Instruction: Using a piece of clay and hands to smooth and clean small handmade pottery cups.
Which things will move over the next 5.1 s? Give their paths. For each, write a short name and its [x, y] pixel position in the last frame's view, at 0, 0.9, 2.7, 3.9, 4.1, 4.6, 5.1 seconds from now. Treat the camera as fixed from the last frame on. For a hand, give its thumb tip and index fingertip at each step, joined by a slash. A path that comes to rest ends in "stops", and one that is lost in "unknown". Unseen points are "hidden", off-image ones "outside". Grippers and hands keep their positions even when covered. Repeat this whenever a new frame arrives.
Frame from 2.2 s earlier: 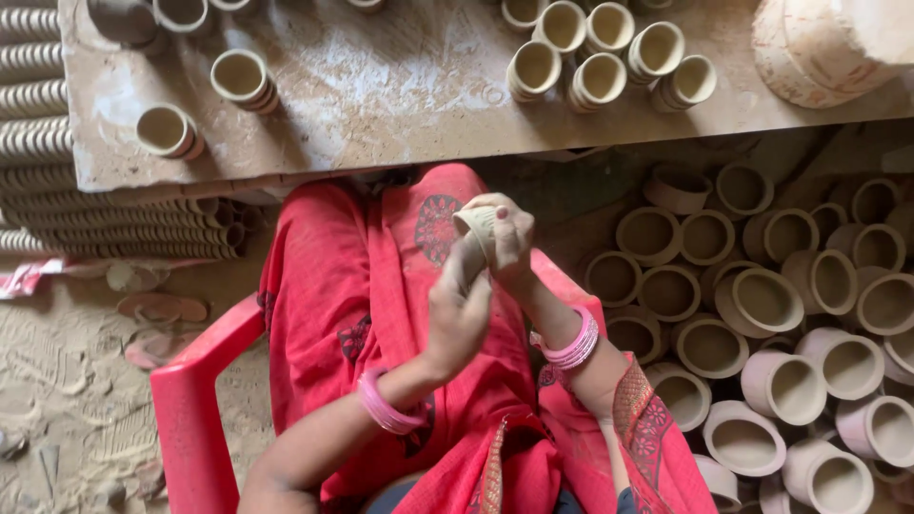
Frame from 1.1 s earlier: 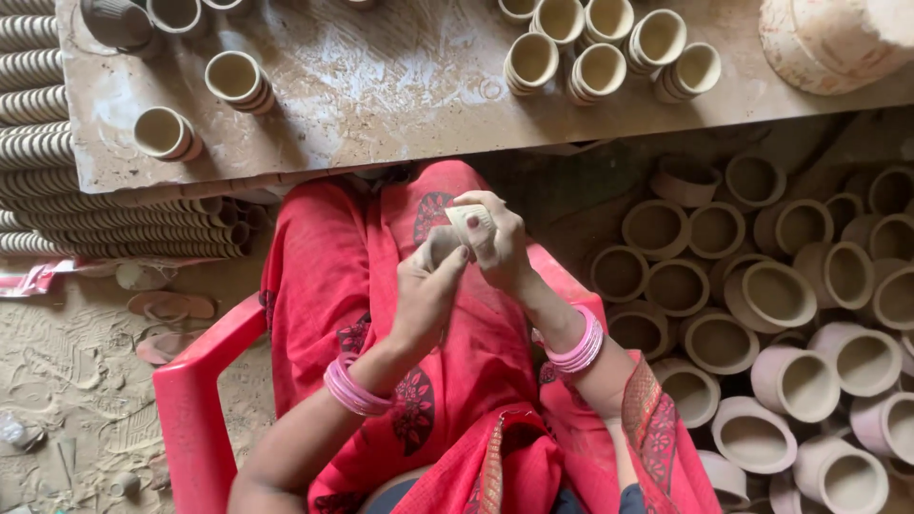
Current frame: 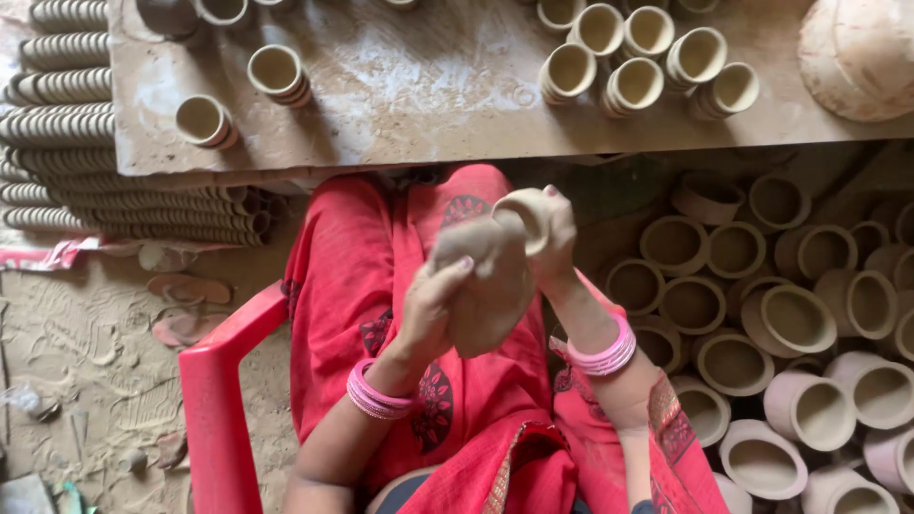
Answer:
small clay cup: [521, 221] [494, 217] hidden hidden [395, 223] [402, 223] [409, 224]
flat clay-coated smoothing piece: [486, 278] [444, 234] hidden hidden hidden hidden [404, 185]
left hand: [468, 266]/[483, 232] [399, 224]/[428, 188] unknown
right hand: [506, 213]/[519, 209] [486, 229]/[504, 199] unknown

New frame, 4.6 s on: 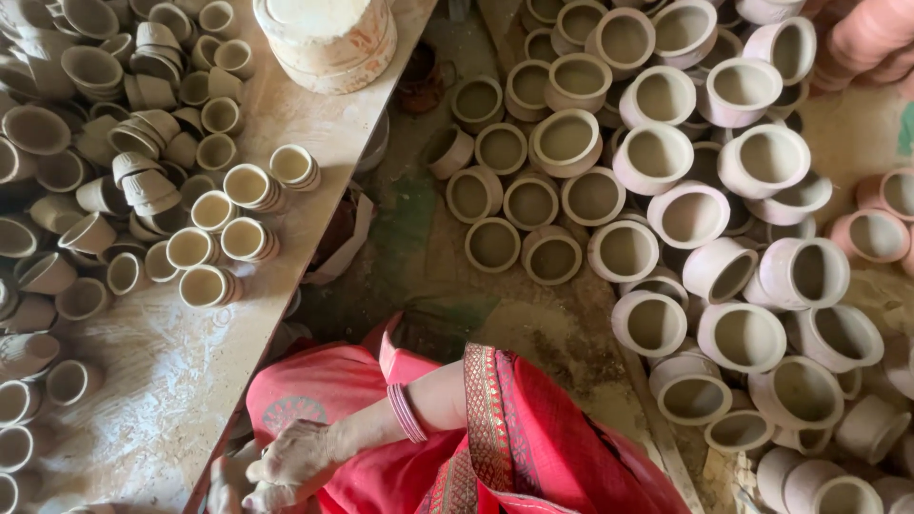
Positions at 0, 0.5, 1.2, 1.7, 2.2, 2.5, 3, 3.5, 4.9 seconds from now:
small clay cup: [285, 467] [283, 467] [308, 476] [316, 463] [324, 449] [329, 440] [331, 405] [319, 399] [341, 374]
flat clay-coated smoothing piece: hidden [252, 452] [281, 458] [289, 470] [292, 439] [294, 421] [280, 412] [304, 450] [288, 435]
right hand: [252, 501]/[276, 480] [259, 472]/[288, 466] [287, 488]/[308, 465] [309, 477]/[321, 468] [336, 450]/[324, 450] [316, 443]/[323, 421] [330, 416]/[329, 404] [300, 383]/[304, 402] [322, 371]/[321, 378]

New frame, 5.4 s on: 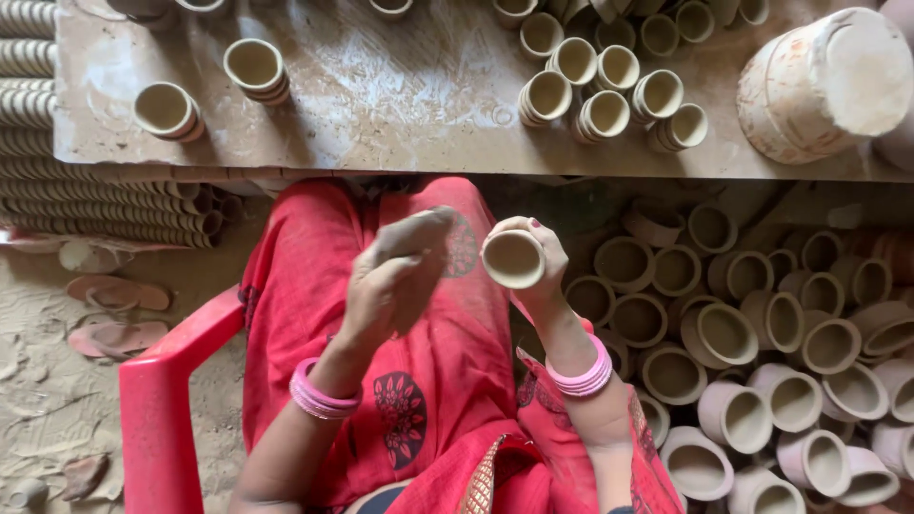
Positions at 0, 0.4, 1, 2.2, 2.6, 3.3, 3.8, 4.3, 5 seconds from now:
small clay cup: [513, 258] [505, 255] [492, 247] [494, 244] [488, 248] [482, 249] [544, 236] [457, 250] [483, 232]
flat clay-coated smoothing piece: [414, 257] [423, 247] [473, 273] [466, 271] [457, 273] [416, 227] [411, 248] [434, 246] [415, 254]
left hand: [419, 263]/[438, 219] [442, 277]/[455, 242] [485, 299]/[501, 264] [485, 280]/[485, 275] [482, 278]/[481, 275] [467, 276]/[485, 257] [403, 242]/[417, 203] [409, 227]/[438, 209] [386, 236]/[418, 212]
right hand: [537, 219]/[496, 234] [511, 227]/[486, 238] [512, 236]/[485, 234] [504, 237]/[481, 232] [500, 238]/[479, 235] [503, 224]/[476, 235] [558, 216]/[528, 221] [465, 260]/[463, 239] [477, 261]/[503, 196]

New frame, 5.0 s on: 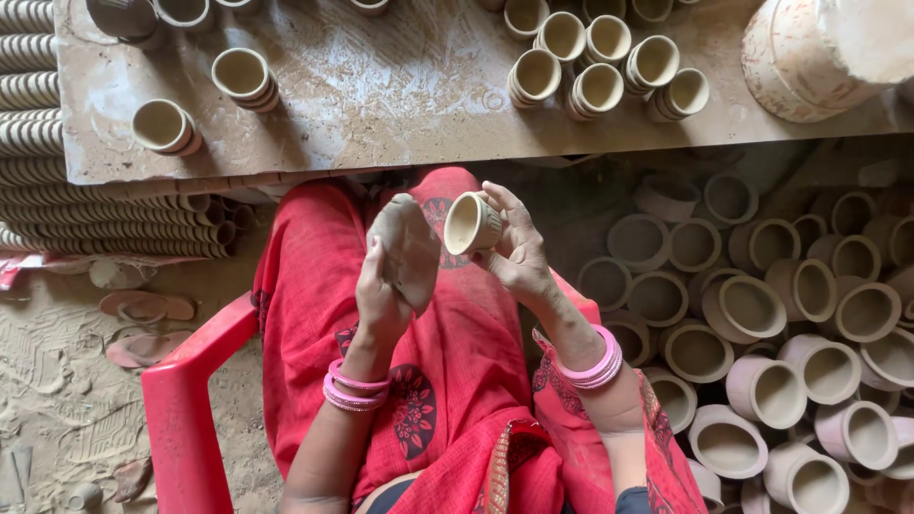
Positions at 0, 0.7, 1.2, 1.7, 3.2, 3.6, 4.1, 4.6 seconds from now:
small clay cup: [471, 224] [461, 241] [463, 248] [461, 248] [458, 242] [449, 255] stops
flat clay-coated smoothing piece: [407, 251] [420, 256] [421, 257] [420, 263] [389, 283] [379, 291] stops
left hand: [375, 236]/[407, 209] [386, 247]/[420, 217] [389, 248]/[424, 217] [395, 254]/[425, 215] [448, 295]/[458, 261] [453, 293]/[460, 258] [451, 292]/[458, 255] [441, 292]/[455, 269]
right hand: [468, 253]/[488, 186] [461, 261]/[478, 213] [461, 263]/[463, 246] [448, 272]/[464, 251] [450, 257]/[463, 216] [433, 276]/[444, 231] stops

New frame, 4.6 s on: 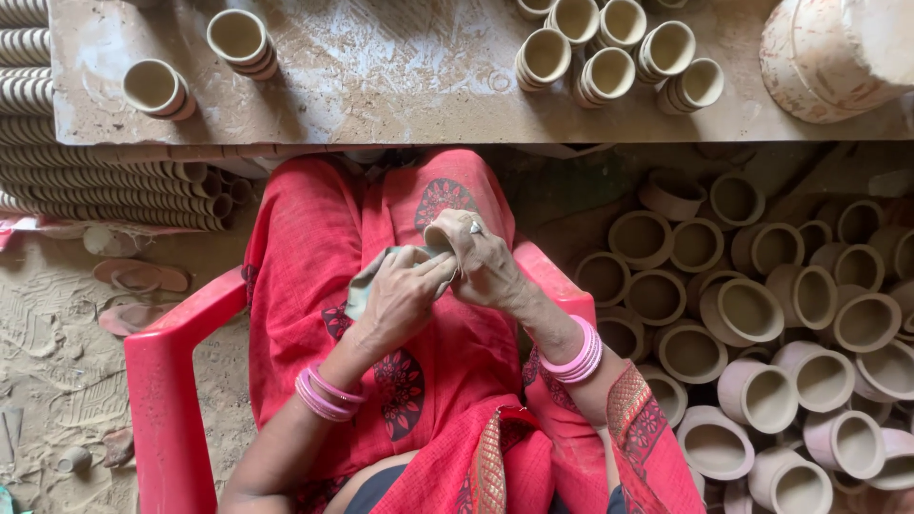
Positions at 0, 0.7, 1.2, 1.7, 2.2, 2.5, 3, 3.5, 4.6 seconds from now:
small clay cup: [447, 244] [445, 244] [447, 243] [449, 245] [447, 245] [450, 243] [463, 244] [482, 215] [491, 189]
flat clay-coated smoothing piece: [377, 278] [374, 271] [374, 268] [376, 261] [374, 261] [417, 264] [356, 283] [366, 283] [372, 282]
left hand: [439, 282]/[454, 260] [436, 283]/[447, 264] [442, 280]/[450, 262] [446, 281]/[454, 259] [442, 280]/[454, 258] [419, 284]/[445, 256] [360, 282]/[360, 241] [372, 290]/[373, 246] [375, 288]/[383, 245]
right hand: [437, 261]/[438, 222] [445, 265]/[436, 225] [447, 263]/[437, 226] [456, 264]/[441, 227] [452, 267]/[439, 228] [452, 261]/[440, 229] [441, 257]/[470, 212] [466, 232]/[485, 196] [520, 188]/[469, 202]

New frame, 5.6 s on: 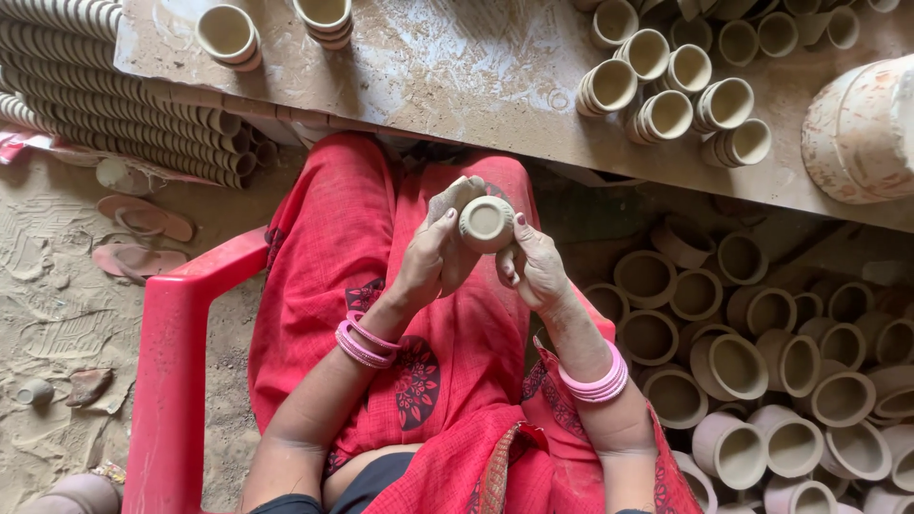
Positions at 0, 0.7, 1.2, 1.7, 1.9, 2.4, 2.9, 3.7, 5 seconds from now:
small clay cup: [487, 224] [486, 233] [502, 219] [506, 216] [510, 212] [495, 217] [483, 226] [484, 231] [668, 166]
flat clay-coated smoothing piece: [454, 236] [456, 240] [457, 231] [448, 213] [449, 223] [460, 218] [448, 227] [446, 229] [381, 186]
left hand: [452, 213]/[469, 180] [445, 213]/[478, 194] [463, 234]/[459, 185] [495, 255]/[501, 211] [497, 258]/[506, 216] [459, 222]/[466, 192] [433, 216]/[466, 185] [430, 218]/[465, 187] [349, 154]/[378, 143]
right hand: [527, 216]/[502, 235] [488, 252]/[484, 229] [528, 220]/[506, 207] [524, 219]/[505, 210] [525, 221]/[507, 213] [510, 231]/[497, 221] [482, 256]/[478, 235] [482, 261]/[481, 234] [655, 192]/[665, 175]

